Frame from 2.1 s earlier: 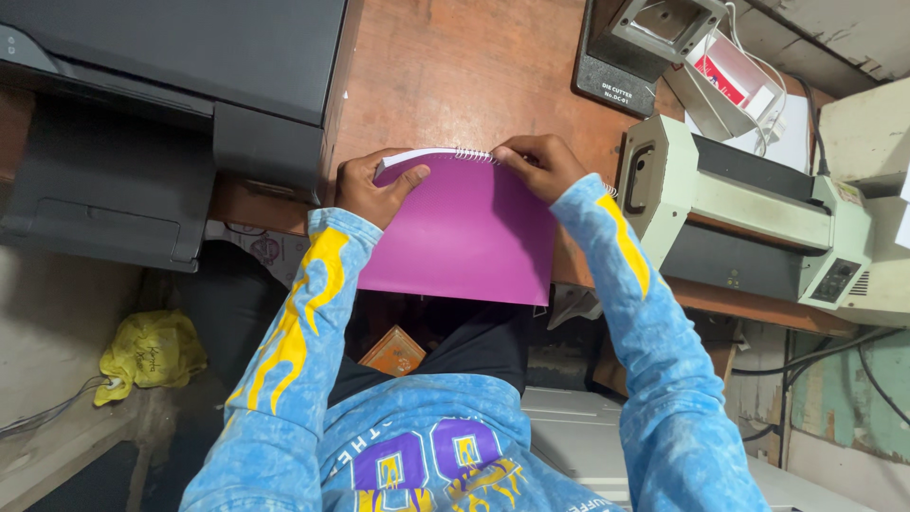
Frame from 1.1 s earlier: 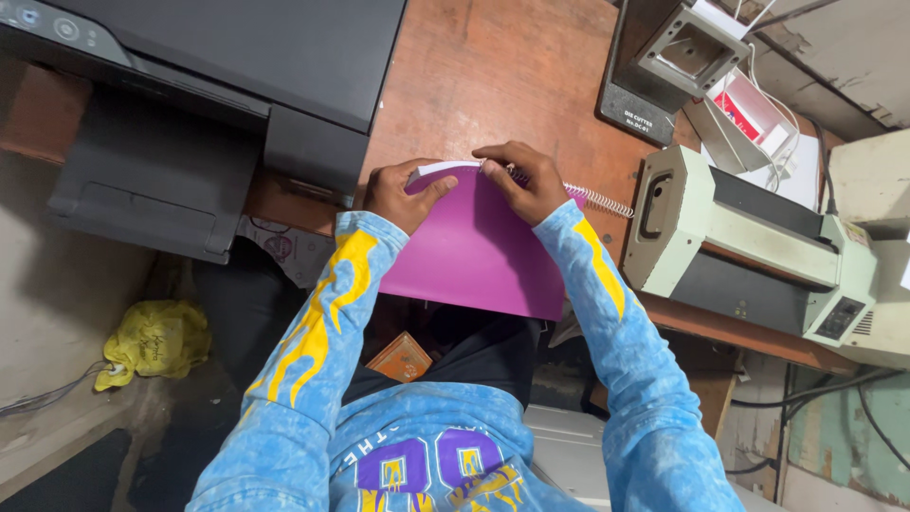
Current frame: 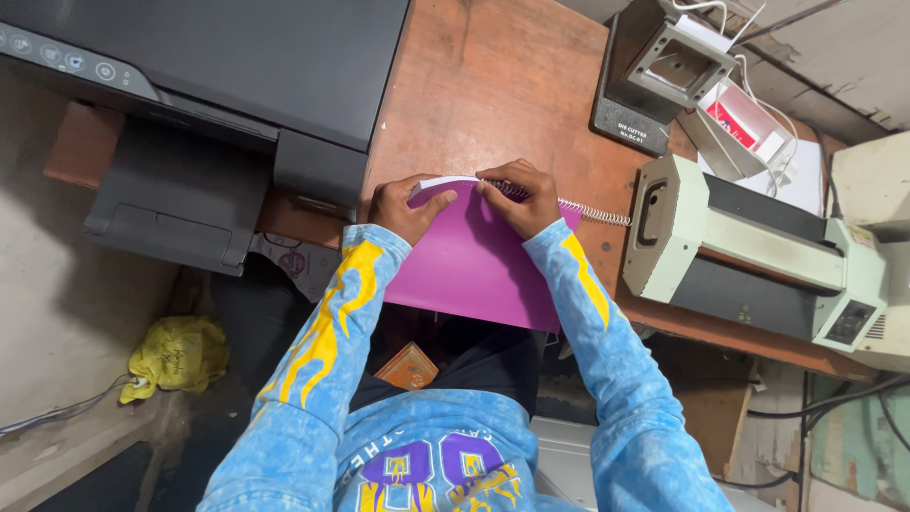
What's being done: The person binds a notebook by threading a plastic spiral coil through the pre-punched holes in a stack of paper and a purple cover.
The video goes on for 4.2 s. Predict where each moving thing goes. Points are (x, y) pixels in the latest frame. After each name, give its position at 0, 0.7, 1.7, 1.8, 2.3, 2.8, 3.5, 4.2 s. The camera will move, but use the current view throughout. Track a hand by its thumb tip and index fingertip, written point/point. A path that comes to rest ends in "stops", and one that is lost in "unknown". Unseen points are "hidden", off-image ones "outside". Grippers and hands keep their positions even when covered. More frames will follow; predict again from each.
right hand: (482, 187)/(481, 174) (477, 191)/(484, 178) (448, 217)/(489, 159) (444, 228)/(490, 166) (442, 255)/(488, 185) (501, 203)/(505, 178) (483, 189)/(477, 179) (474, 185)/(473, 180)

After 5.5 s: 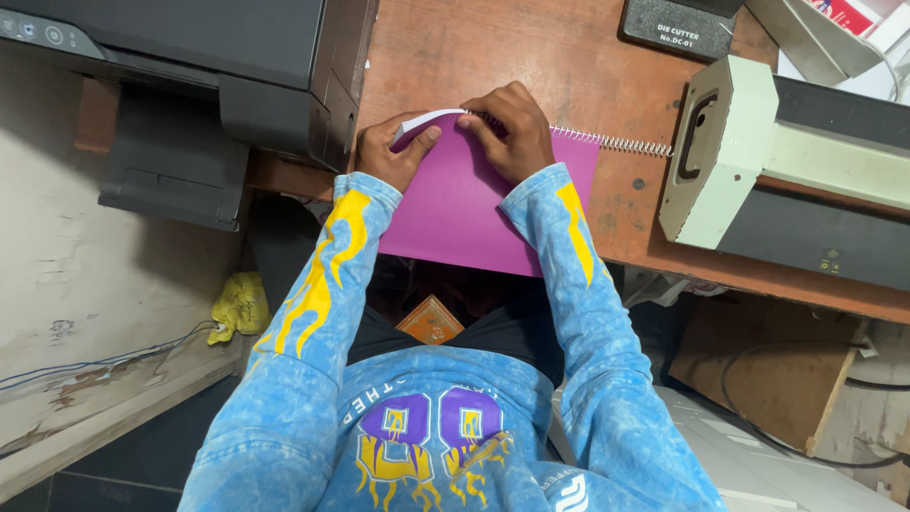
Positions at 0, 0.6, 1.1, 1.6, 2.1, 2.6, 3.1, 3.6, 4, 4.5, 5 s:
paper stack with purple cover: (473, 196) (476, 196) (479, 197) (480, 197) (492, 200) (484, 201) (483, 204) (473, 197) stops
right hand: (459, 118)/(467, 111) (464, 115)/(473, 115) (470, 104)/(474, 111) (476, 117)/(491, 112) (580, 78)/(596, 44) (518, 73)/(539, 33) (482, 141)/(511, 92) (483, 129)/(483, 104) (458, 117)/(462, 112) (454, 124)/(465, 110) (456, 127)/(469, 118)

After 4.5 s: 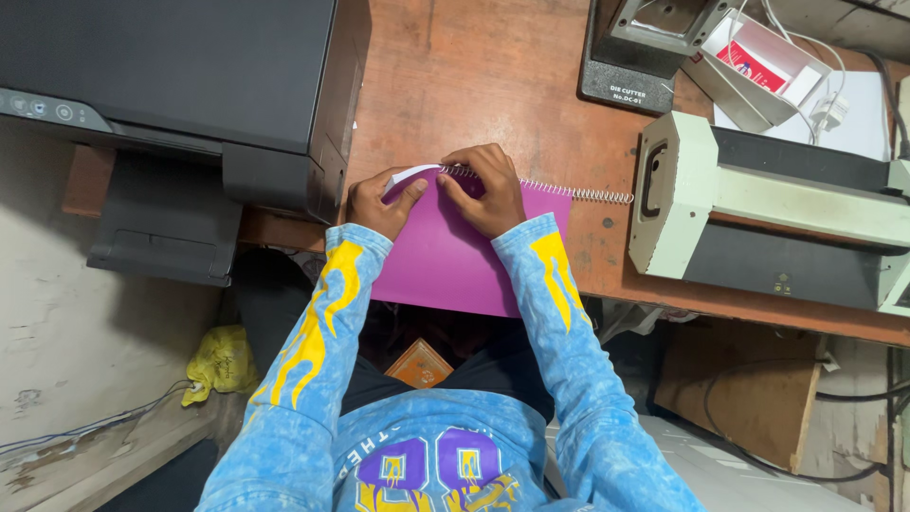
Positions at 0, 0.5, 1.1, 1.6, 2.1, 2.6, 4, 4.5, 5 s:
left hand: (426, 183)/(422, 171) (427, 187)/(421, 174) (428, 186)/(425, 175) (429, 188)/(426, 176) (430, 190)/(425, 179) (430, 189)/(425, 178) (456, 232)/(454, 201) (454, 231)/(452, 201) (434, 178)/(438, 161)
right hand: (440, 177)/(449, 164) (441, 178)/(452, 170) (443, 174)/(451, 173) (450, 166)/(449, 163) (443, 179)/(452, 175) (445, 177)/(456, 175) (489, 114)/(510, 82) (457, 191)/(472, 149) (456, 192)/(472, 149)

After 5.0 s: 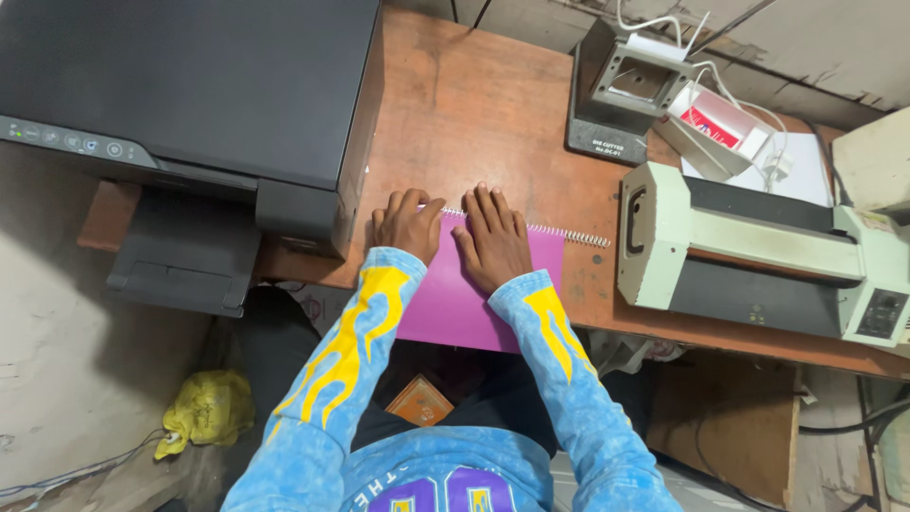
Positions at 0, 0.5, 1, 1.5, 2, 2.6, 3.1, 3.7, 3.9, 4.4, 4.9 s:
left hand: (437, 219)/(441, 204) (438, 215)/(437, 208) (441, 210)/(448, 203) (445, 212)/(445, 203) (446, 207)/(437, 208) (445, 204)/(434, 201) (431, 203)/(430, 197) (432, 212)/(384, 186) (431, 212)/(403, 200) (430, 213)/(418, 207) (434, 198)/(412, 183)
right hand: (459, 231)/(472, 193) (459, 231)/(472, 196) (460, 229)/(475, 194) (458, 232)/(473, 198) (459, 231)/(474, 197) (460, 231)/(475, 197) (460, 230)/(474, 195) (461, 236)/(460, 204) (455, 233)/(454, 205) (447, 218)/(444, 206) (452, 214)/(446, 208)

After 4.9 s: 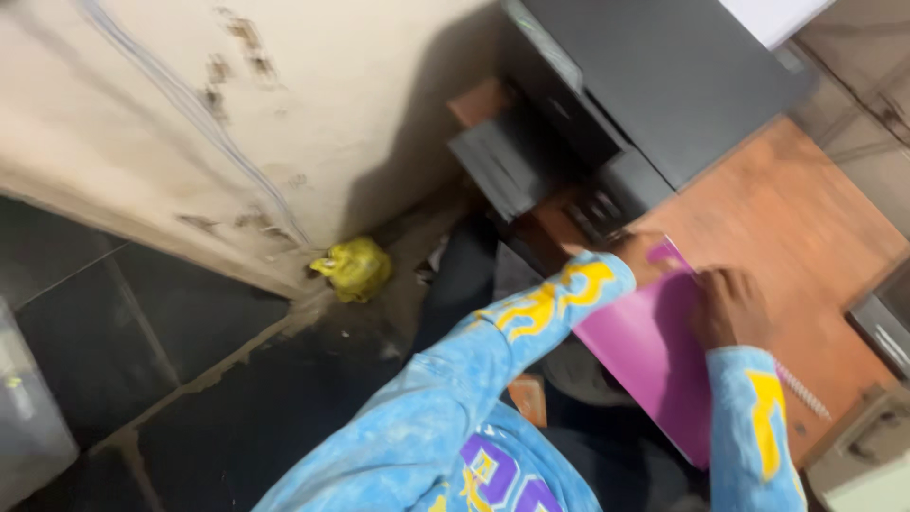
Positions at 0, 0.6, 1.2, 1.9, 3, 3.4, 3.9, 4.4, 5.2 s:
paper stack with purple cover: (668, 348) (650, 335) stops
white plastic spiral coil: (768, 353) (755, 344) (748, 333) (744, 331) (752, 331) (746, 330) (741, 329) (742, 332) (749, 329)
left hand: (682, 263)/(671, 237) (664, 264)/(644, 253) (668, 263)/(650, 252) (670, 260)/(655, 250) (670, 260)/(654, 250) (668, 263)/(654, 253) (663, 264)/(651, 254) (663, 264)/(654, 255) (668, 262)/(658, 253)
right hand: (696, 288)/(698, 280) (694, 279)/(698, 274) (683, 271)/(688, 261) (681, 267)/(684, 266) (691, 275)/(689, 266) (695, 274)/(692, 265) (689, 283)/(680, 274) (686, 279)/(682, 273) (692, 278)/(696, 274)

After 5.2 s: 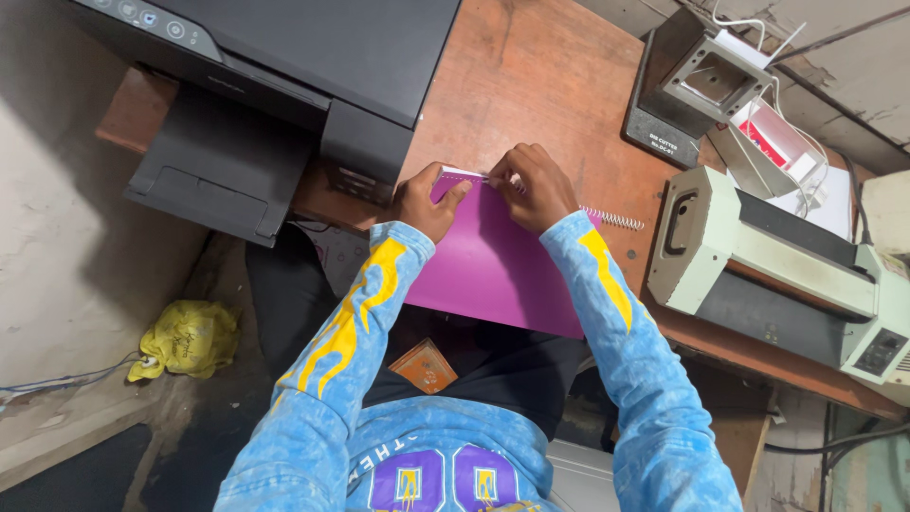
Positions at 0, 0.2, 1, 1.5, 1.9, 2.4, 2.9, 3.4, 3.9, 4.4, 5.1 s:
right hand: (499, 184)/(500, 181) (487, 192)/(487, 186) (482, 194)/(489, 182) (489, 199)/(500, 186) (512, 196)/(518, 199) (503, 190)/(489, 178) (498, 196)/(489, 185) (488, 179)/(484, 182) (482, 191)/(487, 181) (482, 197)/(496, 186) (568, 212)/(572, 204)

